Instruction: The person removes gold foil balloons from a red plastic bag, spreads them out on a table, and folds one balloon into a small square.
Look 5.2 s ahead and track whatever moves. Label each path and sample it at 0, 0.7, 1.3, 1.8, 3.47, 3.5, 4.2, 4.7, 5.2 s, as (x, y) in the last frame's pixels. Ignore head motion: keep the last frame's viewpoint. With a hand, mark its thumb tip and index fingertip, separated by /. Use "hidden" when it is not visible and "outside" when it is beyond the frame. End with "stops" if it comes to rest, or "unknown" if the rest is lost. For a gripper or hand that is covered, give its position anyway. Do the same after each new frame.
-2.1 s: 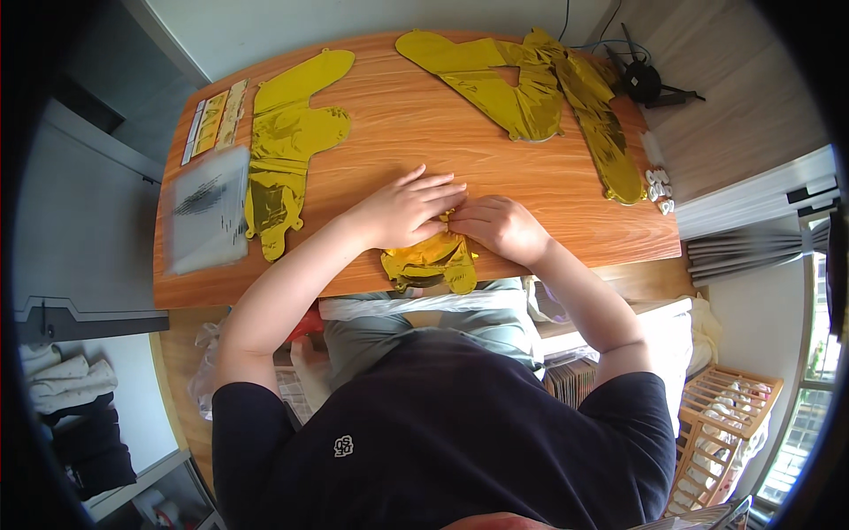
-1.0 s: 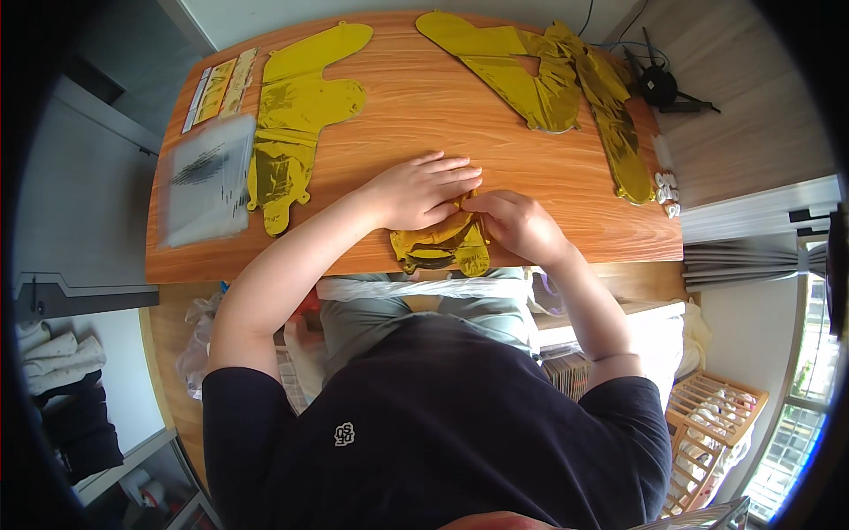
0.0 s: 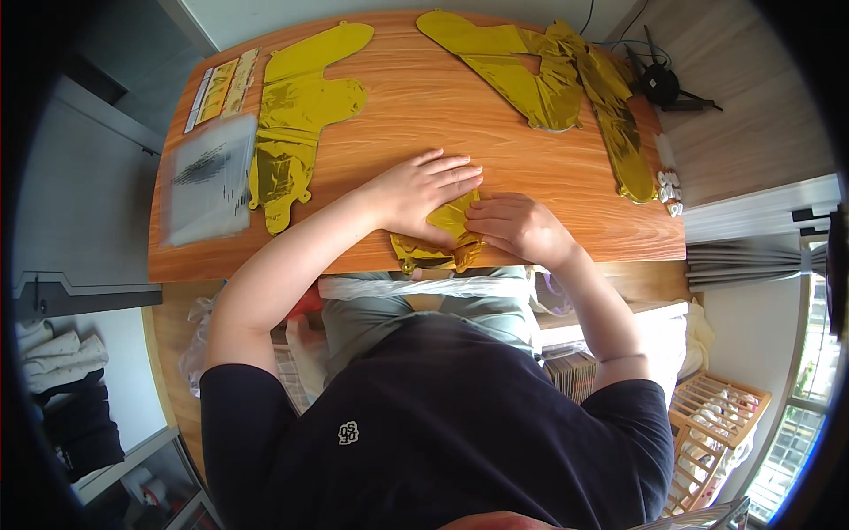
folded gold foil balloon: (446, 223) (442, 227) (441, 222) (434, 214) (439, 222) (440, 222) (448, 244) stops
left hand: (451, 227)/(479, 178) (446, 214)/(476, 176) (434, 217)/(451, 187) (416, 263)/(414, 250) (426, 231)/(434, 202) (426, 235)/(433, 206) (444, 237)/(456, 191) (440, 243)/(447, 197) (437, 244)/(457, 209)
right hand: (484, 238)/(473, 224) (475, 222)/(467, 203) (484, 231)/(473, 221) (487, 230)/(476, 221) (467, 228)/(463, 214) (467, 230)/(462, 213) (469, 236)/(454, 210) (485, 245)/(484, 228) (481, 246)/(479, 233)

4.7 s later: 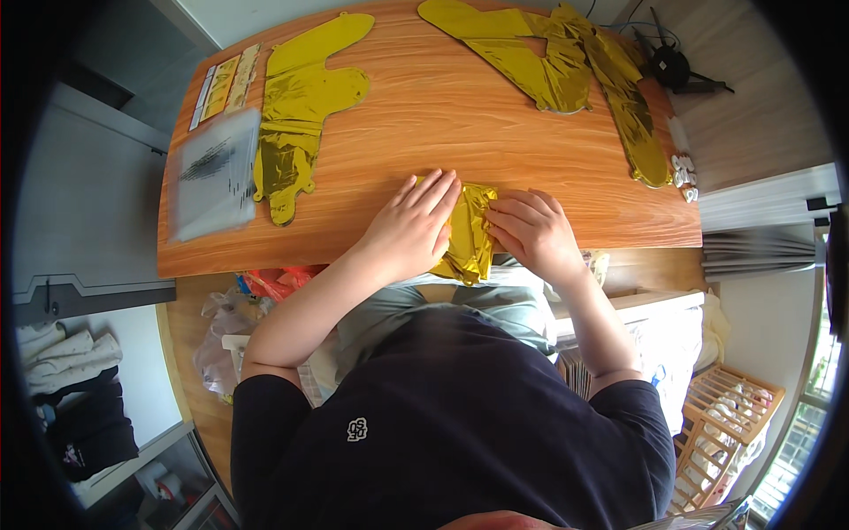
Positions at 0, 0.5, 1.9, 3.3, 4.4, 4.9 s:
folded gold foil balloon: (463, 228) (459, 233) (458, 228) (447, 200) (451, 187) (455, 190)
left hand: (449, 229)/(456, 183) (445, 230)/(466, 194) (448, 221)/(468, 188) (415, 251)/(415, 238) (458, 266)/(444, 209) (466, 277)/(446, 206)
right hand: (495, 231)/(493, 213) (491, 232)/(488, 219) (472, 228)/(473, 218) (463, 200)/(463, 194) (463, 190)/(463, 186) (468, 230)/(458, 209)

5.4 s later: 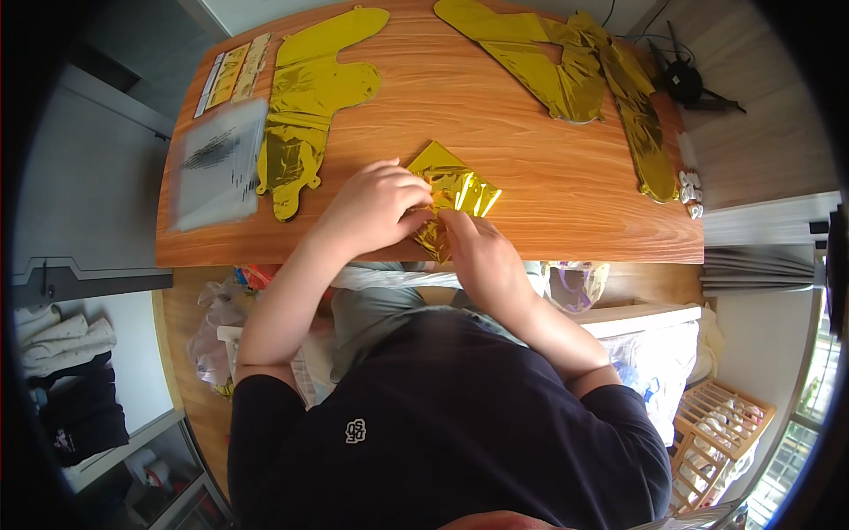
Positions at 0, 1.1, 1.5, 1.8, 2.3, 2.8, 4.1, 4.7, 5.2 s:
left hand: (422, 216)/(432, 194) (429, 203)/(454, 167) (413, 171)/(433, 140) (419, 178)/(438, 146) unknown
right hand: (451, 237)/(445, 217) (467, 200)/(468, 180) (465, 183)/(470, 160) (477, 178)/(475, 157) (477, 178)/(463, 159) (474, 173)/(465, 155) (472, 181)/(464, 172) (488, 176)/(485, 164) (489, 186)/(483, 175)

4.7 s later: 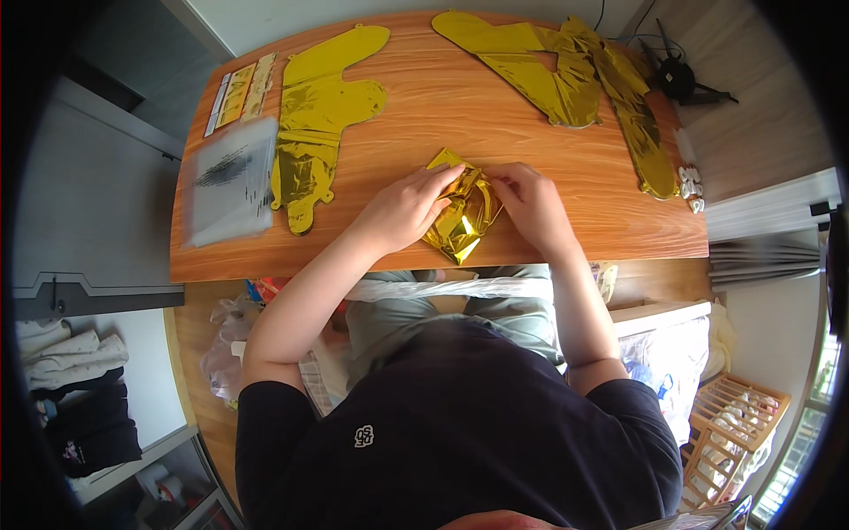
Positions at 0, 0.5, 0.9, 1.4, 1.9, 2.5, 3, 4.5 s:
folded gold foil balloon: (458, 208) (461, 207) (465, 208) (462, 224) (459, 231) (459, 231) (461, 231) (450, 225)
left hand: (442, 200)/(461, 165) (447, 211)/(466, 177) (448, 222)/(465, 187) (451, 231)/(459, 204) (454, 224)/(476, 187) (453, 223)/(479, 192) (452, 224)/(475, 195) (445, 214)/(455, 181)
right hand: (494, 183)/(491, 172) (496, 193)/(489, 183) (507, 194)/(498, 183) (501, 197)/(496, 189) (496, 205)/(488, 197) (503, 202)/(500, 194) (513, 197)/(508, 192) (474, 260)/(473, 247)

